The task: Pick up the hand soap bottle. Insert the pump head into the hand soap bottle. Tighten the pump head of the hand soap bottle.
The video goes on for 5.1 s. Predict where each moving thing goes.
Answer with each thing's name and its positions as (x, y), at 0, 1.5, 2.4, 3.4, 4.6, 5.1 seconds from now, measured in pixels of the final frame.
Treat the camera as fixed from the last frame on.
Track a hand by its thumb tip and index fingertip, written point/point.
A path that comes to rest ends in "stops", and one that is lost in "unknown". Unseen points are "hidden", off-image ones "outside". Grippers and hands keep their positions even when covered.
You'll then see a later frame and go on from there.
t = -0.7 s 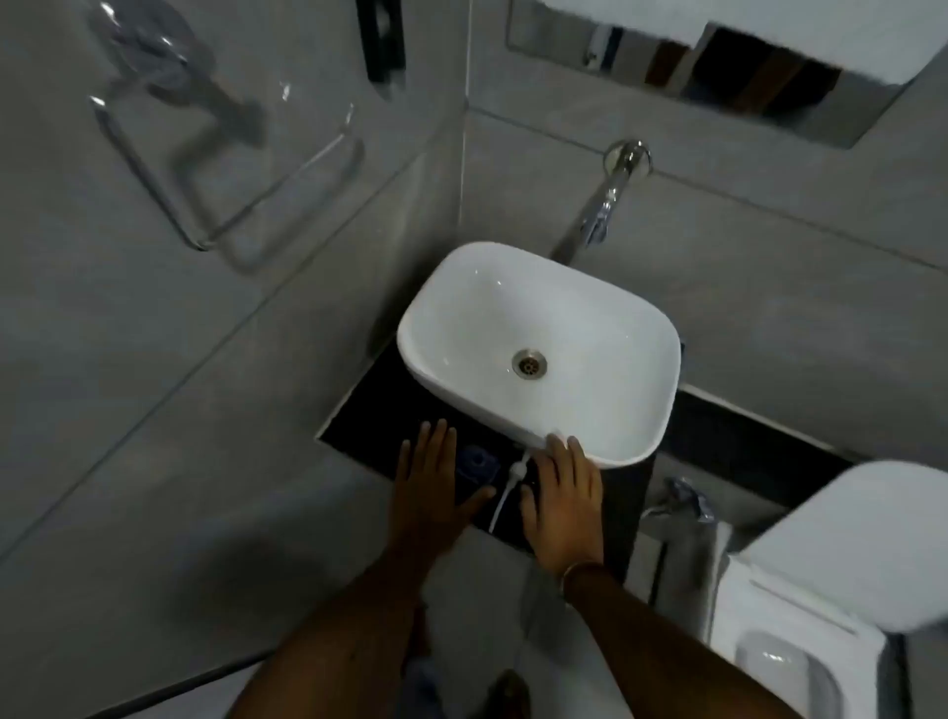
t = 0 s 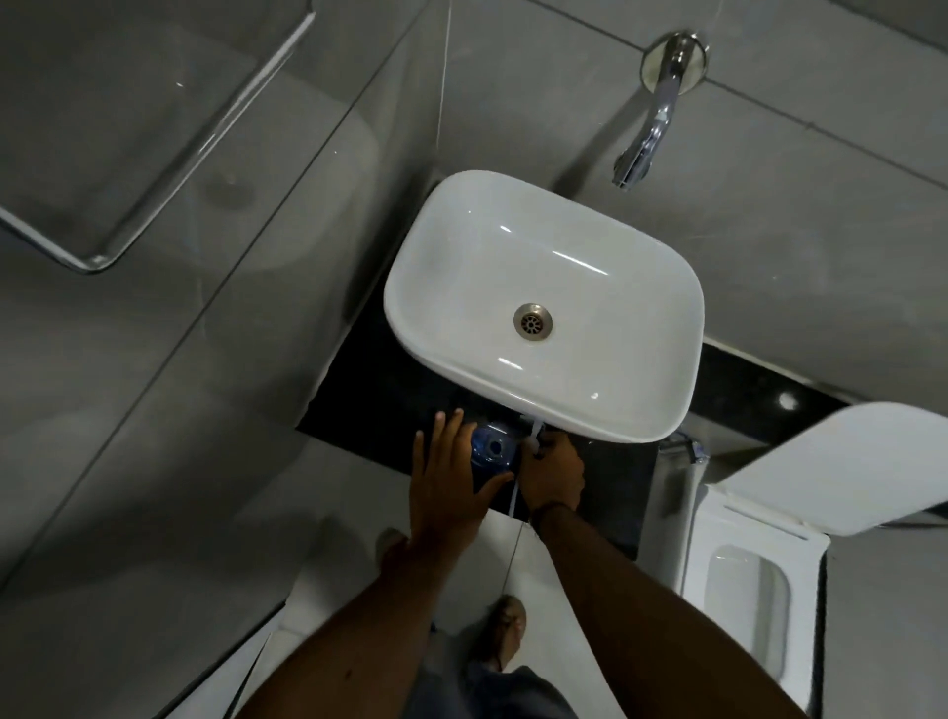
white pump head with tube: (532, 442) (499, 441) stops
left hand: (512, 468)/(468, 424) (499, 466)/(465, 423) (481, 459)/(465, 424) (489, 462)/(465, 424) (497, 464)/(469, 425) (497, 472)/(468, 427)
right hand: (527, 441)/(533, 441) (493, 457)/(495, 435) (475, 477)/(510, 448) (460, 489)/(495, 433) (476, 432)/(506, 421) (474, 427)/(505, 436)

